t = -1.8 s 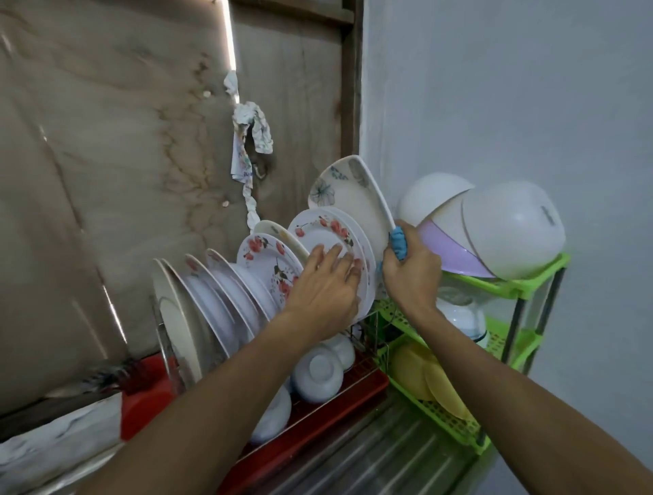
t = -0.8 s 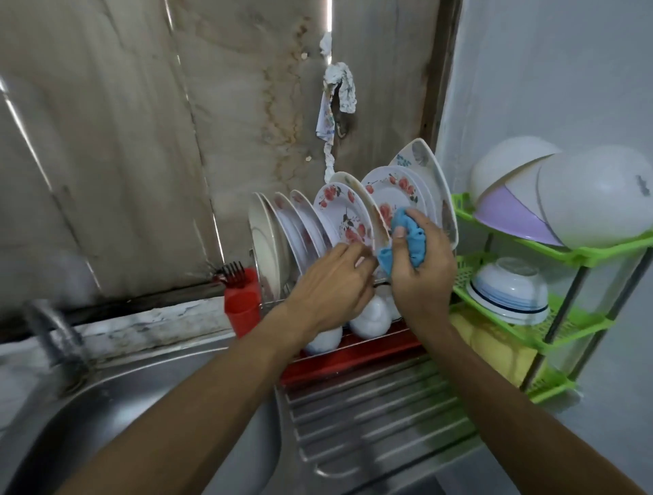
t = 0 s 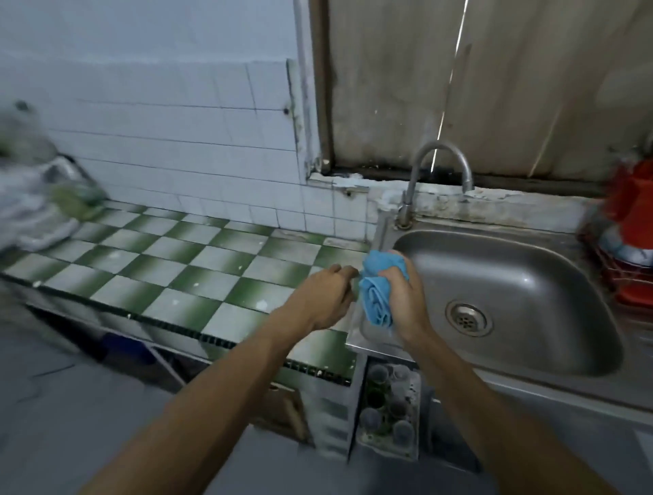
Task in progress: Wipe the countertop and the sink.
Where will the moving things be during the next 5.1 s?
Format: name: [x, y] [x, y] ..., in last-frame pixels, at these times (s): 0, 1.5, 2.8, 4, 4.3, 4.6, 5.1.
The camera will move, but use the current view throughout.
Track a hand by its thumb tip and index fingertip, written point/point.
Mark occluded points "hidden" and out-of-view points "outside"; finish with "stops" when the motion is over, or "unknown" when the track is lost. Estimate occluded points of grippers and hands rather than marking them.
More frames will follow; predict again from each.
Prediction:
blue cleaning cloth: [379, 287] [203, 293] [226, 282] [221, 268] [282, 254] [353, 275] [209, 262]
left hand: [349, 286]/[353, 273] [192, 295]/[198, 289] [206, 290]/[209, 282] [199, 264]/[206, 263] [224, 268]/[231, 269] [229, 271]/[235, 271] [195, 268]/[203, 268]
right hand: [382, 273]/[382, 256] [192, 303]/[209, 288] [215, 290]/[227, 273] [213, 275]/[226, 261] [277, 254]/[292, 242] [346, 271]/[368, 278] [206, 269]/[224, 258]

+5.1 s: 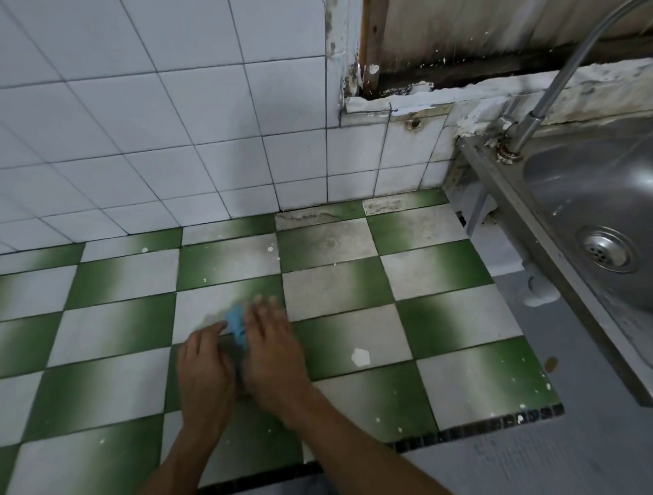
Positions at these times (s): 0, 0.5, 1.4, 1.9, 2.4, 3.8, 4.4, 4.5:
blue cleaning cloth: [238, 325] [313, 379] [540, 360] [503, 380] outside hidden outside outside
left hand: [219, 348]/[223, 336] [272, 387]/[269, 374] [412, 399]/[416, 378] [464, 412]/[493, 337] [639, 264]/outside outside outside outside
right hand: [243, 342]/[256, 302] [314, 418]/[324, 366] [540, 377]/[551, 375] [513, 354]/[491, 353] outside outside outside outside

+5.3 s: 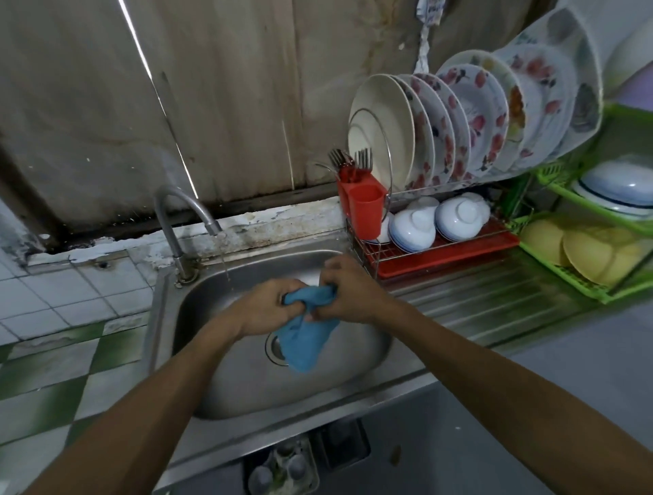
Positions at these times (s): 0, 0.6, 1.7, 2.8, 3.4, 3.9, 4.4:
blue cleaning cloth: [306, 329] [346, 296] [441, 313] [448, 248] [420, 300] [411, 293] [405, 290]
left hand: [302, 308]/[312, 303] [310, 294]/[313, 284] [412, 303]/[405, 309] [455, 253]/[460, 218] [412, 279]/[405, 268] [416, 310]/[401, 282] [410, 307]/[401, 281]
right hand: [308, 319]/[322, 300] [354, 287]/[356, 278] [466, 294]/[464, 293] [429, 265]/[429, 250] [432, 293]/[436, 287] [422, 297]/[419, 286] [417, 288]/[417, 283]

